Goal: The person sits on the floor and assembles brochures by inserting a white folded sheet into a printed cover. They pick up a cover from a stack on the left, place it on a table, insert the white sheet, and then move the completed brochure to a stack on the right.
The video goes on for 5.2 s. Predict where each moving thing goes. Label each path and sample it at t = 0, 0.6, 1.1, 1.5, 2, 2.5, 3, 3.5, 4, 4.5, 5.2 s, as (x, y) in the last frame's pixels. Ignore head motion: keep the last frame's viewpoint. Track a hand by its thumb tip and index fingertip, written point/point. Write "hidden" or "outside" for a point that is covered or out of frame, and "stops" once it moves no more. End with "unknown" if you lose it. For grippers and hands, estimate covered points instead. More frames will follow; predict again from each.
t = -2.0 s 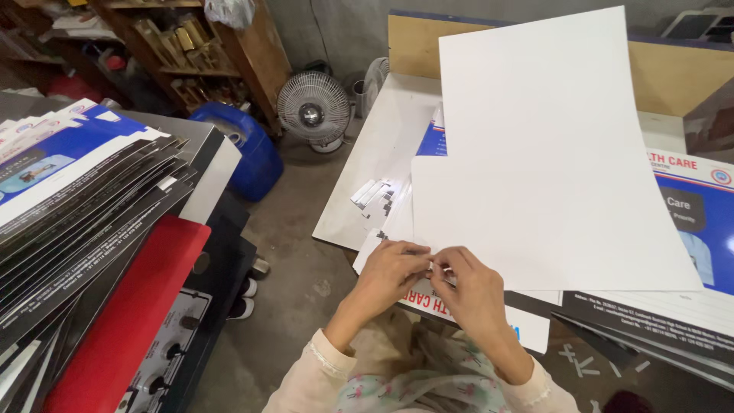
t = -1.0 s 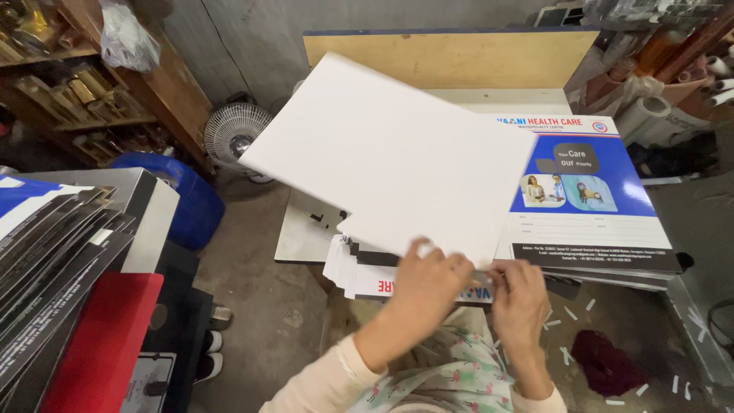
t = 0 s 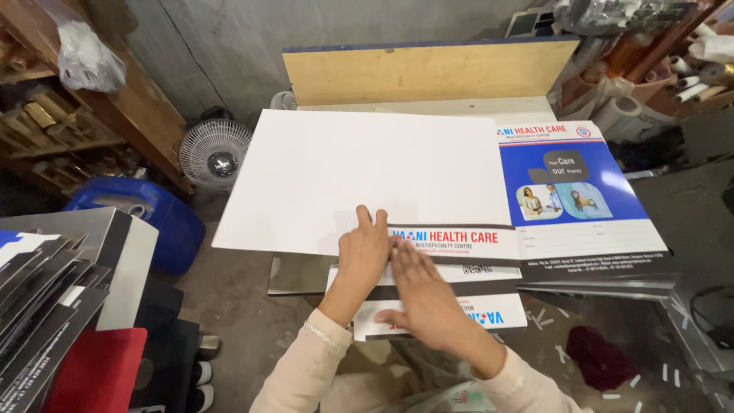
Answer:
printed health care folder: (373, 184) (368, 180) (404, 194) (425, 203) (416, 189) outside outside stops
printed health care folder: (556, 201) (556, 201) (556, 201) (556, 201) (556, 201) (556, 201) (556, 201) (469, 215) (467, 202) (361, 159) (366, 181)
left hand: (398, 237)/(380, 221) (423, 265)/(430, 235) (470, 352)/(465, 285) (469, 369)/(471, 314) (356, 289)/(361, 282) outside outside (378, 379)/(365, 346) (480, 339)/(449, 287) (406, 278)/(426, 252) (436, 224)/(422, 193)
right hand: (384, 314)/(402, 248) (471, 257)/(503, 208) (479, 322)/(476, 309) (499, 349)/(484, 330) (352, 374)/(359, 316) outside outside (407, 371)/(394, 310) (465, 297)/(469, 279) (479, 275)/(499, 234) (454, 230)/(447, 196)

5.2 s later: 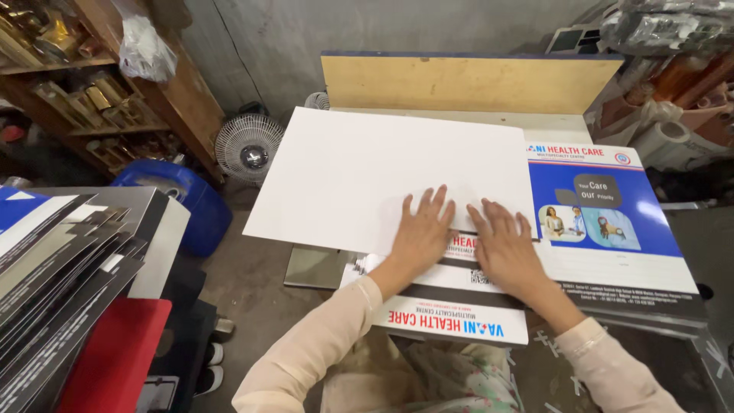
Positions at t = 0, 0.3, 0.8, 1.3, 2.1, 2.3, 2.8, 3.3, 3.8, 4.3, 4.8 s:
printed health care folder: (396, 184) (391, 181) (463, 193) (475, 168) (469, 164) (474, 169) (462, 193) (459, 191) (459, 184) stops
left hand: (461, 232)/(451, 201) (444, 235)/(431, 201) (415, 215)/(421, 196) (371, 203)/(357, 176) (415, 294)/(415, 244) (416, 303)/(418, 242) (427, 299)/(433, 288) (435, 305)/(439, 301) (432, 316)/(438, 309) (433, 313)/(440, 308) (435, 312)/(442, 303)
right hand: (479, 241)/(475, 206) (494, 237)/(501, 201) (571, 324)/(553, 302) (460, 302)/(437, 284) (422, 293)/(423, 265) (421, 293)/(421, 275) (474, 299)/(477, 288) (456, 306)/(452, 293) (459, 309)/(449, 299) (459, 304)/(448, 297) (448, 309)/(450, 302)

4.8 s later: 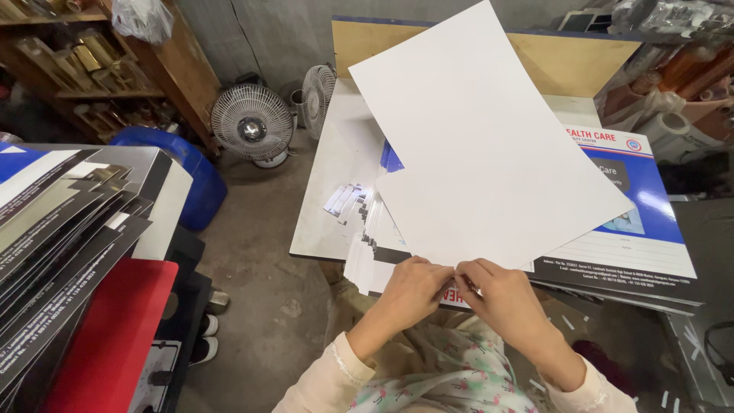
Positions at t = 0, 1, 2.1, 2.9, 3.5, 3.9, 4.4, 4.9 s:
printed health care folder: (482, 155) (429, 153) (382, 171) (418, 172) (423, 178) (428, 184) (451, 200) (481, 238)
left hand: (445, 284)/(453, 276) (480, 288)/(474, 289) (416, 229)/(403, 198) (405, 233)/(390, 193) (425, 286)/(414, 235) (450, 344)/(448, 281) (465, 354)/(467, 314) (438, 357)/(444, 317)
right hand: (460, 281)/(463, 275) (498, 289)/(501, 285) (415, 292)/(437, 231) (489, 307)/(502, 261) (481, 323)/(478, 295) (488, 322)/(480, 310) (479, 344)/(476, 334) (452, 342)/(461, 327)

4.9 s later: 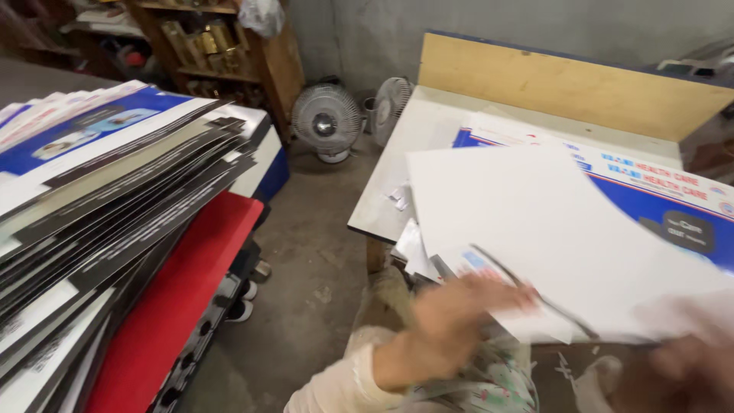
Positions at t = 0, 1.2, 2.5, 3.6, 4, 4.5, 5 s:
printed health care folder: (550, 241) (174, 97) stops
printed health care folder: (671, 224) (671, 224) (532, 122) (506, 161) (604, 163) (619, 140) (598, 143)
left hand: (499, 322)/(513, 287) (242, 373)/(254, 327) (507, 258)/(544, 232) (494, 232)/(486, 193) (507, 188)/(517, 180) (486, 224)/(491, 208) (479, 259)/(488, 224)
right hand: (507, 325)/(520, 309) (188, 264)/(151, 186) (610, 308)/(615, 302) (609, 265)/(641, 239) (636, 347)/(637, 318) (514, 267)/(499, 253) (491, 253)/(504, 245)

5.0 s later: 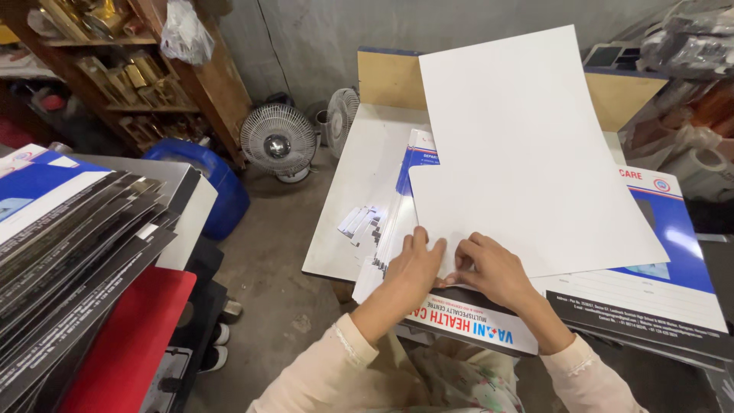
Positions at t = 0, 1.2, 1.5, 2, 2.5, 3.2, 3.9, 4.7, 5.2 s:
printed health care folder: (528, 166) (516, 176) (517, 174) (516, 177) (495, 194) (465, 191) (437, 191) (434, 185) (437, 177)
left hand: (442, 283)/(444, 245) (444, 280)/(455, 268) (443, 281)/(451, 272) (446, 279)/(446, 275) (475, 300)/(462, 300) (511, 315)/(506, 313) (439, 238)/(422, 220) (441, 239)/(442, 211) (505, 289)/(519, 261)
right hand: (452, 276)/(464, 265) (453, 271)/(452, 264) (450, 276)/(451, 272) (452, 271)/(453, 265) (687, 392)/outside (529, 320)/(538, 313) (554, 301)/(558, 299) (428, 319)/(464, 257) (505, 316)/(558, 273)

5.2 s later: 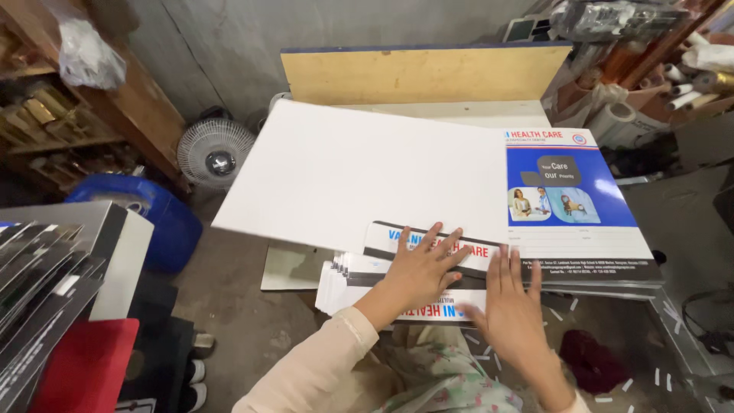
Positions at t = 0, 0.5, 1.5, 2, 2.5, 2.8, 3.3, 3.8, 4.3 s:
printed health care folder: (373, 186) (380, 199) (404, 216) (415, 256) (299, 261) outside outside outside outside
printed health care folder: (556, 204) (556, 204) (556, 204) (556, 204) (556, 204) (556, 204) (556, 204) (556, 204) (464, 219)
left hand: (456, 283)/(466, 253) (465, 304)/(463, 257) (462, 370)/(470, 315) (447, 377)/(458, 349) (231, 385)/(228, 341) outside outside outside (332, 401)/(328, 364)
right hand: (459, 310)/(500, 259) (502, 324)/(512, 282) (509, 364)/(479, 319) (470, 384)/(466, 376) outside (36, 395)/outside outside (123, 393)/(69, 322) (397, 353)/(382, 311)

